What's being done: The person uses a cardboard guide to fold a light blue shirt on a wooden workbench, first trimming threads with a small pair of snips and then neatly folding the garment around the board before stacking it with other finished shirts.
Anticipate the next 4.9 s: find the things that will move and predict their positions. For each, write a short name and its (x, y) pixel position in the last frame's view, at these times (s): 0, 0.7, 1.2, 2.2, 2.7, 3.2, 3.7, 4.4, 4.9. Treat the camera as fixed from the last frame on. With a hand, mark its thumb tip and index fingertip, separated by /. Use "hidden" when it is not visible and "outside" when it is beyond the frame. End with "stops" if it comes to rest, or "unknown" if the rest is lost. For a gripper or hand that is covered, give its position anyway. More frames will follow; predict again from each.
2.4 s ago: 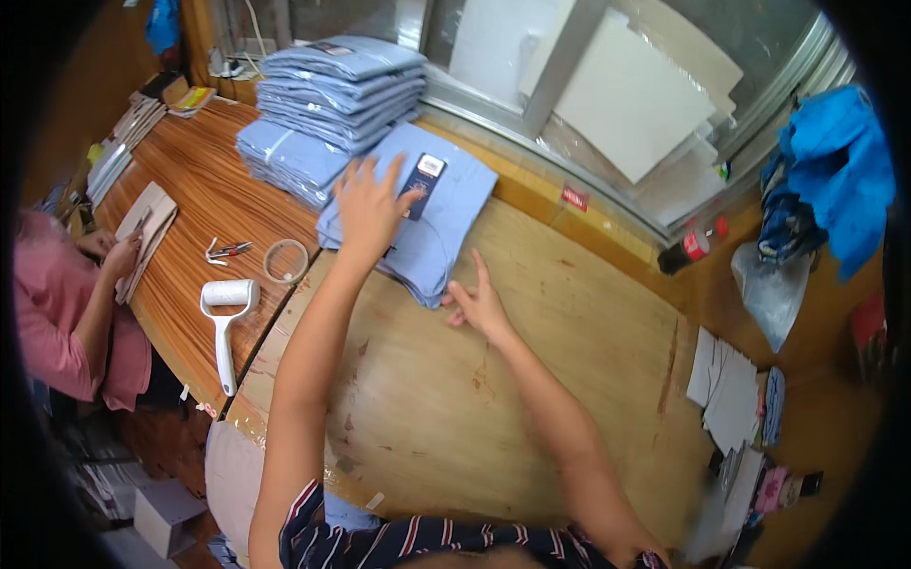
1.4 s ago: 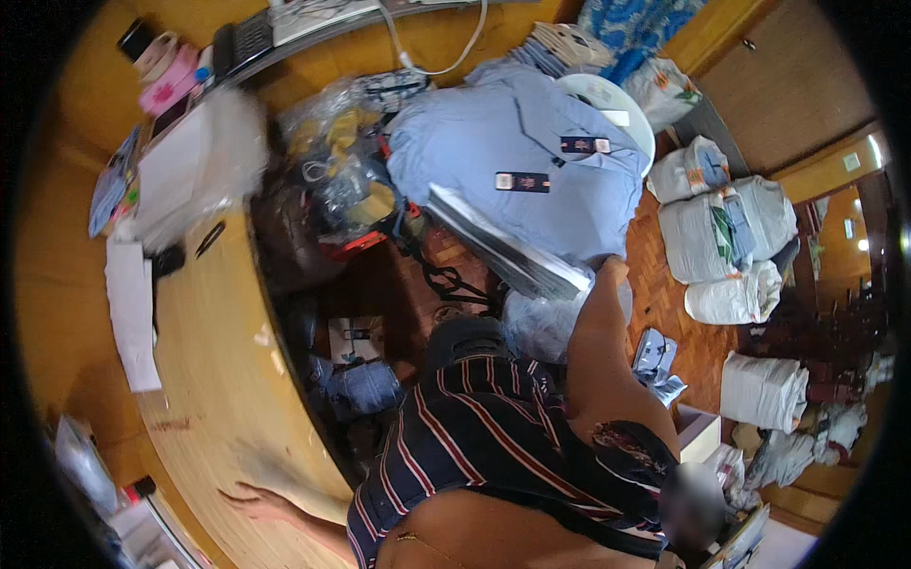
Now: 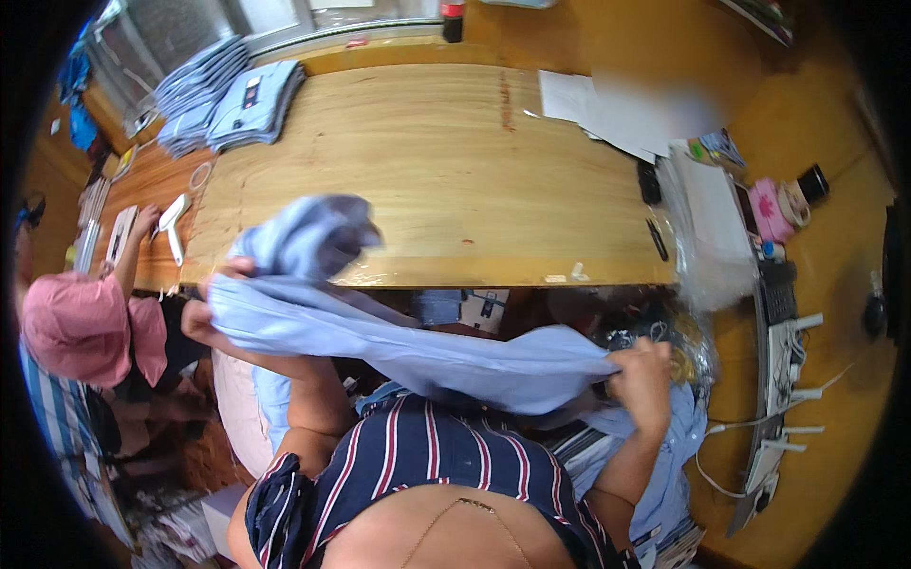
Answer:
light blue long-sleeved shirt: (413, 349) (444, 166) (430, 216) (414, 189) (417, 189) (410, 182) (409, 181) stops
small black thread snips: (656, 239) (656, 239) (656, 239) (656, 239) (651, 224) (374, 217) (393, 197) (343, 221) (342, 265)
left hand: (240, 298)/(226, 297) (297, 50)/(281, 38) (337, 195)/(330, 176) (369, 229)/(364, 223) (353, 221)/(353, 226) (353, 220)/(353, 225) (337, 253)/(334, 256) (322, 210)/(318, 207) (326, 195)/(327, 203)
right hand: (615, 374)/(607, 363) (688, 116)/(695, 117) (556, 206)/(570, 189) (586, 182)/(591, 176) (649, 232)/(661, 226) (385, 234)/(382, 217) (395, 214)/(395, 201) (355, 227)/(359, 222) (360, 257)/(358, 252)

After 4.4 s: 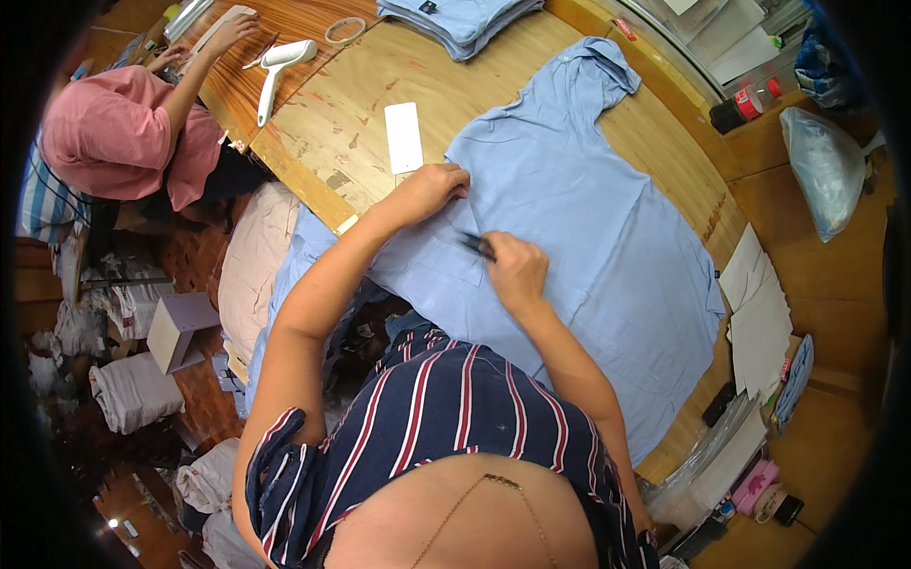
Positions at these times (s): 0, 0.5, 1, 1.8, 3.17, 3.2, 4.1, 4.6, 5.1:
light blue long-sleeved shirt: (569, 242) (569, 253) (566, 252) (569, 253) (571, 255) stops
small black thread snips: (477, 245) (442, 290) (522, 270) (469, 307) (479, 310) (484, 308) (489, 284) (504, 316) (536, 281)
left hand: (461, 195)/(460, 188) (480, 208)/(475, 216) (452, 247)/(455, 259) (474, 255)/(476, 250) (465, 275)/(460, 263) (465, 274)/(459, 264) (457, 287)/(454, 282) (371, 347)/(367, 339) (470, 279)/(478, 255)
right hand: (483, 249)/(491, 247) (465, 284)/(466, 277) (509, 278)/(523, 261) (482, 313)/(482, 300) (475, 317)/(484, 298) (477, 313)/(488, 295) (483, 290)/(495, 273) (514, 321)/(510, 310) (523, 281)/(530, 277)

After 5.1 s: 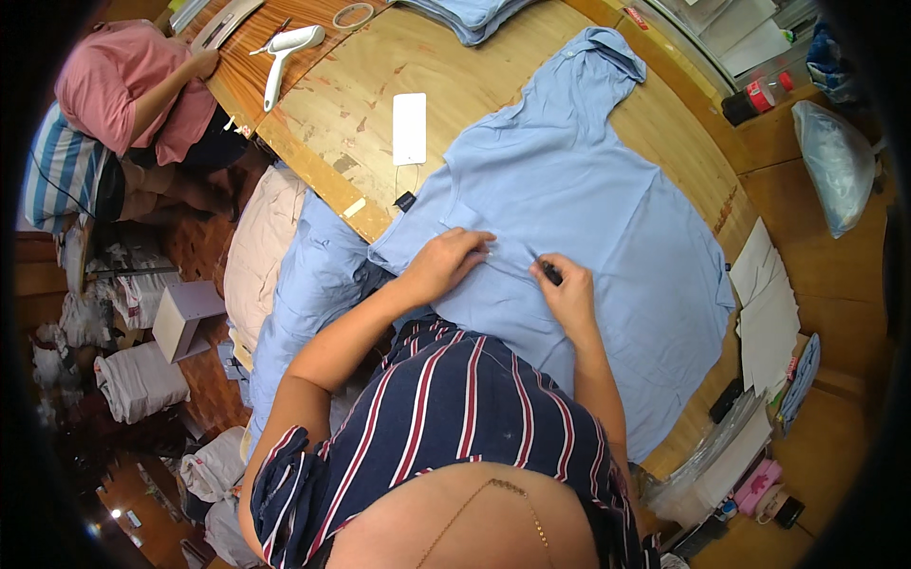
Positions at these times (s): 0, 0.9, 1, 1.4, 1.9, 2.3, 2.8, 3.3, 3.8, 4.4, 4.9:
light blue long-sleeved shirt: (581, 249) (582, 242) (582, 242) (579, 244) (580, 245) (579, 245) (573, 267) (583, 271) (582, 262) hidden (639, 208)
small black thread snips: (547, 269) (533, 245) (537, 245) (528, 255) (505, 260) (496, 261) (707, 423) (682, 460) stops
left hand: (479, 265)/(488, 241) (482, 244)/(481, 242) (485, 233)/(484, 235) (479, 262)/(481, 251) (485, 234)/(480, 232) (485, 228)/(478, 231) (333, 315)/(332, 313) (496, 147)/(501, 125) (466, 106)/(463, 89) unknown
right hand: (533, 268)/(540, 265) (532, 250)/(542, 241) (532, 249)/(544, 240) (513, 258)/(522, 250) (501, 268)/(511, 255) (494, 270)/(502, 253) (702, 410)/(708, 420) (686, 378)/(697, 377) (717, 320)/(728, 316) unknown

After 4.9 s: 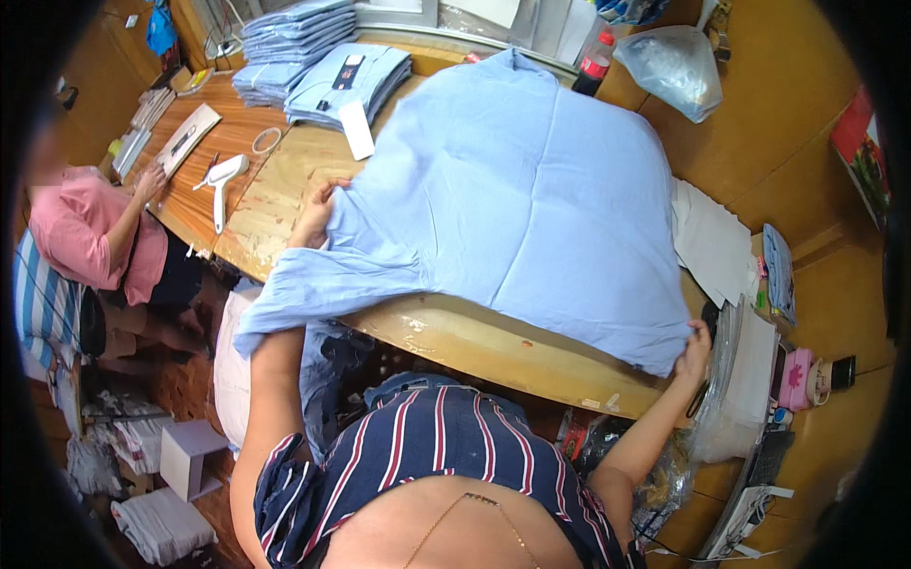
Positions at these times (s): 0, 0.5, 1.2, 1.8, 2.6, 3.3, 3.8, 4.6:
light blue long-sleeved shirt: (520, 206) (499, 242) (504, 267) (512, 265) (514, 253) (514, 253) (514, 253) (511, 266)
rectangular cardboard folding guide: (715, 249) (715, 249) (715, 249) (715, 249) (714, 247) (401, 240) (396, 254) (394, 246)
left hand: (353, 193)/(358, 178) (291, 269)/(290, 245) (368, 270)/(357, 243) (382, 191)/(378, 168) (411, 224)/(408, 190) (303, 251)/(307, 242) (372, 286)/(357, 258) (368, 243)/(364, 225)
right hand: (689, 334)/(694, 327) (613, 349)/(638, 327) (611, 370)/(626, 350) (621, 257)/(638, 243) (708, 261)/(711, 267) (512, 229)/(513, 223) (484, 239)/(487, 234) (637, 216)/(642, 202)

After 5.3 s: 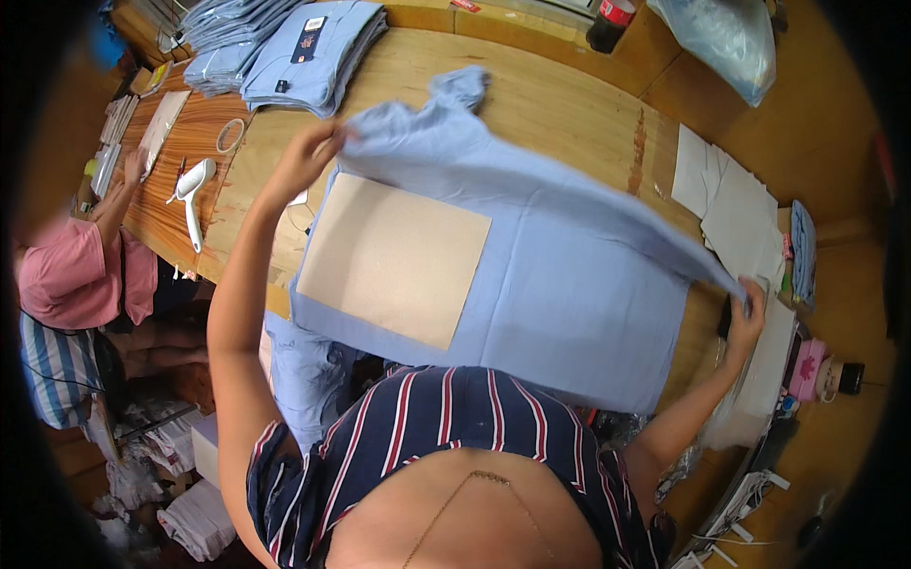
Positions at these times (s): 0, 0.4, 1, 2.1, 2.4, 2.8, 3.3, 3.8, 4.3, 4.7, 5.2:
light blue long-sleeved shirt: (512, 263) (494, 303) (464, 275) (436, 305) (478, 296) (497, 296) (506, 267) (502, 271) (513, 282) (519, 325) (528, 272)
rectangular cardboard folding guide: (394, 259) (394, 259) (394, 259) (394, 259) (394, 259) (383, 289) (353, 230) stops
left hand: (344, 149)/(354, 126) (342, 309)/(343, 277) (356, 308)/(351, 277) (351, 284)/(354, 245) (382, 234)/(382, 205) (377, 252)/(364, 212) (298, 245)/(283, 228) (373, 369)/(371, 330) (287, 404)/(298, 352) (245, 325)/(252, 287) (376, 157)/(376, 158)
right hand: (732, 296)/(737, 282) (664, 382)/(668, 368) (434, 101)/(450, 100) (560, 329)/(572, 312) (609, 312)/(613, 293) (644, 310)/(664, 297) (692, 331)/(708, 307) (644, 397)/(635, 401) (637, 391)/(642, 397) (725, 399)/(733, 385) (685, 296)/(699, 288)

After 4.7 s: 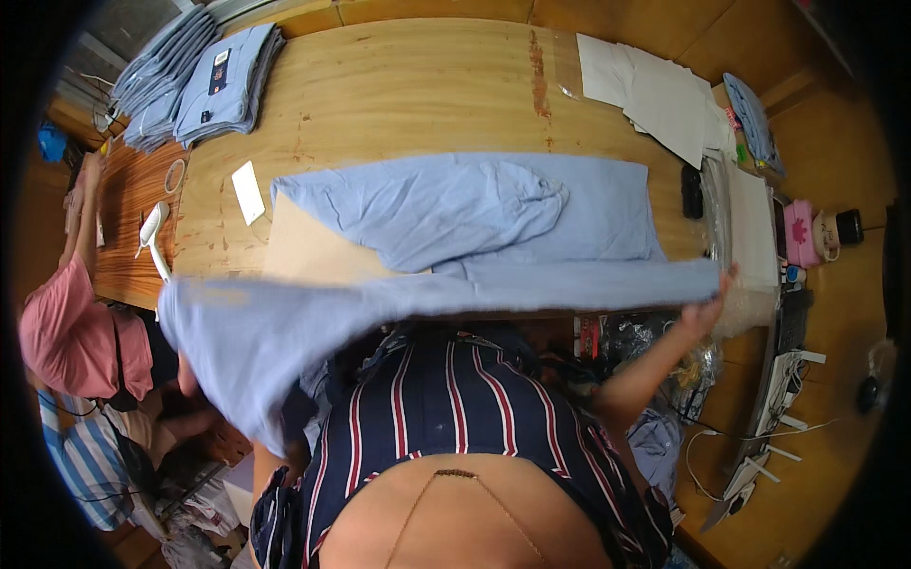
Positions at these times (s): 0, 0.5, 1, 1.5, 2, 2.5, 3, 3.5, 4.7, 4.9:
light blue long-sleeved shirt: (455, 249) (465, 210) (453, 210) (453, 210) (428, 211) (399, 213) (409, 211) (435, 196) (417, 218) (413, 220)
left hand: (207, 326)/(210, 294) (293, 150)/(295, 153) (371, 261)/(373, 239) (288, 270)/(277, 246) (309, 274)/(291, 255) (285, 282)/(275, 279) (273, 278)/(271, 266) (300, 251)/(294, 220) (327, 228)/(315, 192) (358, 227)/(343, 182)
right hand: (716, 273)/(720, 258) (635, 188)/(648, 177) (494, 179)/(489, 157) (357, 97)/(354, 81) (407, 43)/(417, 41) (365, 61)/(369, 50) (299, 201)/(293, 207) (408, 39)/(419, 32) (592, 248)/(622, 234) (584, 258)/(615, 254)

